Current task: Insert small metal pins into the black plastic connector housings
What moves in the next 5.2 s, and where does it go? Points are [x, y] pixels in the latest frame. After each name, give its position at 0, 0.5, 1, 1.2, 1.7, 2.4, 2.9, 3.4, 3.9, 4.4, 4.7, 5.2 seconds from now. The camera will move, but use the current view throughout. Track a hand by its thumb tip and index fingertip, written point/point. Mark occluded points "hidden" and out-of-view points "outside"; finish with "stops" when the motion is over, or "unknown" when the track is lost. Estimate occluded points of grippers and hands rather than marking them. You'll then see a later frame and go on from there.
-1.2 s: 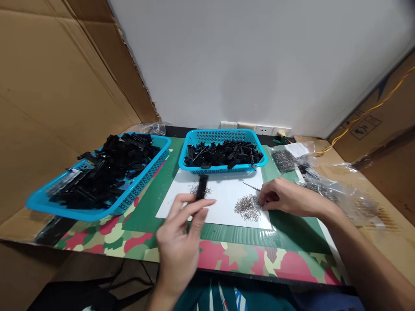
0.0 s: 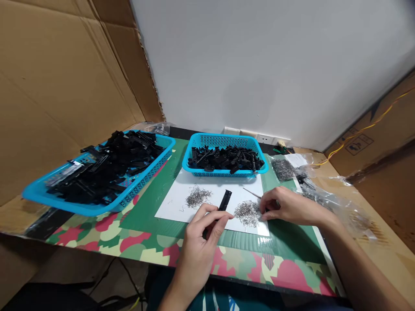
black plastic connector housing: [222, 207] [224, 207] [225, 207] [225, 206] [225, 206] [226, 207] [229, 204] [225, 201] [228, 201] [230, 202] [231, 204] [225, 201]
left hand: [226, 217]/[232, 215] [228, 216]/[234, 216] [228, 217]/[235, 217] [228, 216]/[235, 218] [228, 217]/[234, 221] [229, 217]/[235, 220] [237, 219]/[240, 218] [236, 215]/[235, 218] [232, 215]/[235, 217] [233, 217]/[237, 218] [233, 217]/[236, 227] [227, 215]/[234, 212]
right hand: [261, 218]/[264, 218] [266, 219]/[266, 224] [262, 211]/[264, 215] [261, 207]/[263, 212] [261, 215]/[261, 218] [261, 215]/[262, 219] [253, 209]/[254, 210] [244, 217]/[242, 215] [236, 222]/[237, 218] [239, 217]/[237, 220] [239, 222]/[236, 221] [236, 215]/[239, 217]

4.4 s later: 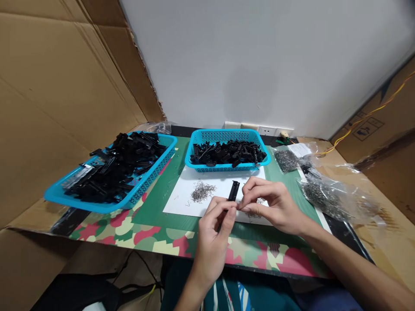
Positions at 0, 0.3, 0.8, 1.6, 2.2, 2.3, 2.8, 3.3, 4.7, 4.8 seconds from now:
black plastic connector housing: [232, 194] [233, 196] [228, 194] [234, 208] stops
left hand: [235, 208]/[240, 209] [235, 209]/[239, 218] [230, 207]/[237, 204] stops
right hand: [241, 208]/[239, 211] [241, 212]/[238, 212] [238, 207]/[241, 208] [240, 196]/[241, 199] [240, 196]/[243, 200] [240, 196]/[243, 199] [241, 197]/[243, 203] [254, 186]/[259, 191] [237, 185]/[246, 185] [235, 185]/[245, 185]

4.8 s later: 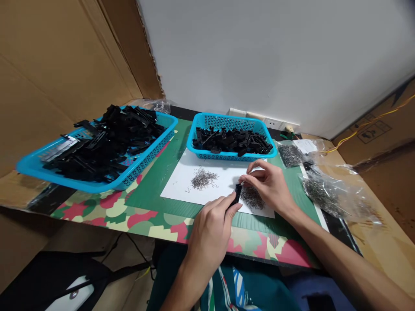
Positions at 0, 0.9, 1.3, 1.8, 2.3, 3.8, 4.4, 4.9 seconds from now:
black plastic connector housing: [236, 195] [231, 192] [202, 175] [198, 176] [207, 177] [218, 183] [223, 185] [227, 193]
thin pointed metal tool: hidden [252, 168] [246, 174] hidden hidden [240, 176] stops
left hand: [236, 204]/[240, 192] [233, 199]/[233, 189] [201, 188]/[205, 186] [200, 187]/[208, 190] [210, 189]/[216, 188] [223, 197]/[213, 177] [225, 199]/[223, 182] [217, 194]/[228, 190]
right hand: [241, 174]/[249, 175] [248, 173]/[245, 168] [247, 177]/[242, 177] [217, 186]/[216, 187] [221, 188]/[221, 191] [232, 199]/[231, 209] [231, 203]/[226, 209] [236, 194]/[226, 197]

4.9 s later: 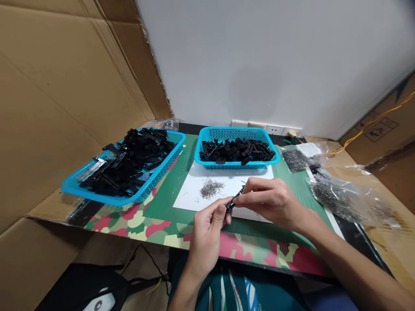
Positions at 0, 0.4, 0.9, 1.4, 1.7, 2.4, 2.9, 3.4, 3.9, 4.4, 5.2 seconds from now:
black plastic connector housing: [234, 200] [234, 197] [231, 198] [233, 199] [231, 202] [228, 206] [227, 188] [240, 146] hidden hidden hidden
thin pointed metal tool: [247, 184] [249, 184] [250, 184] [246, 179] [239, 181] [234, 190] [245, 181] [244, 190] stops
left hand: [224, 201]/[235, 197] [231, 204]/[225, 192] [228, 205]/[227, 203] [229, 207]/[230, 205] [230, 207]/[232, 205] [230, 208]/[234, 205] [220, 201]/[218, 196] [244, 146]/[243, 143] [178, 142]/[180, 143] [168, 153]/[171, 150] [156, 149]/[153, 147]
right hand: [241, 201]/[233, 204] [244, 193]/[236, 200] [253, 186]/[256, 187] [246, 183]/[244, 182] [229, 191]/[235, 194] [229, 197]/[234, 208] [251, 182]/[247, 186] [252, 178]/[255, 186] [273, 187]/[271, 193] [274, 194]/[275, 198] [272, 189]/[270, 193]

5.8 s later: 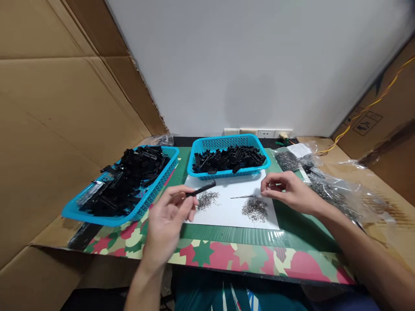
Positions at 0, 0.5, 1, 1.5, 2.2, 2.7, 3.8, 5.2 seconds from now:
black plastic connector housing: [202, 189] [243, 210] [236, 208] [232, 208] [231, 215] [232, 215] [228, 217] [228, 210]
thin pointed metal tool: [244, 197] [244, 197] [244, 197] [244, 197] [244, 197] [244, 197] [251, 188] [243, 180]
left hand: [192, 196]/[191, 190] [236, 218]/[246, 225] [236, 217]/[242, 224] [229, 218]/[239, 222] [233, 222]/[238, 204] [233, 223]/[238, 206] [231, 221]/[236, 208] [225, 217]/[231, 204]
right hand: [260, 194]/[264, 198] [243, 220]/[246, 223] [239, 219]/[239, 217] [236, 210]/[240, 215] [240, 201]/[242, 207] [241, 203]/[243, 209] [252, 188]/[249, 192] [241, 190]/[236, 189]

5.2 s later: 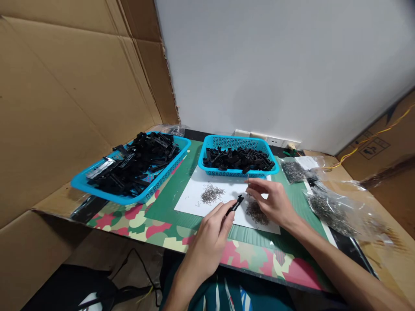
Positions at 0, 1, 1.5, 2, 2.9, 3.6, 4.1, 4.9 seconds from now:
black plastic connector housing: [235, 206] [208, 188] [220, 195] [218, 192] [223, 193] [228, 199] [227, 200] [228, 204]
thin pointed metal tool: [248, 181] hidden hidden hidden hidden hidden hidden [246, 192]
left hand: [233, 211]/[238, 201] [210, 201]/[216, 201] [224, 207]/[230, 212] [221, 204]/[225, 210] [220, 207]/[218, 186] [220, 206]/[220, 205] [220, 207]/[220, 211] [225, 212]/[226, 216]
right hand: [248, 189]/[243, 187] [227, 202]/[225, 205] [225, 207]/[227, 204] [226, 206]/[225, 209] [232, 207]/[227, 214] [237, 203]/[225, 210] [240, 200]/[227, 208] [251, 194]/[251, 195]

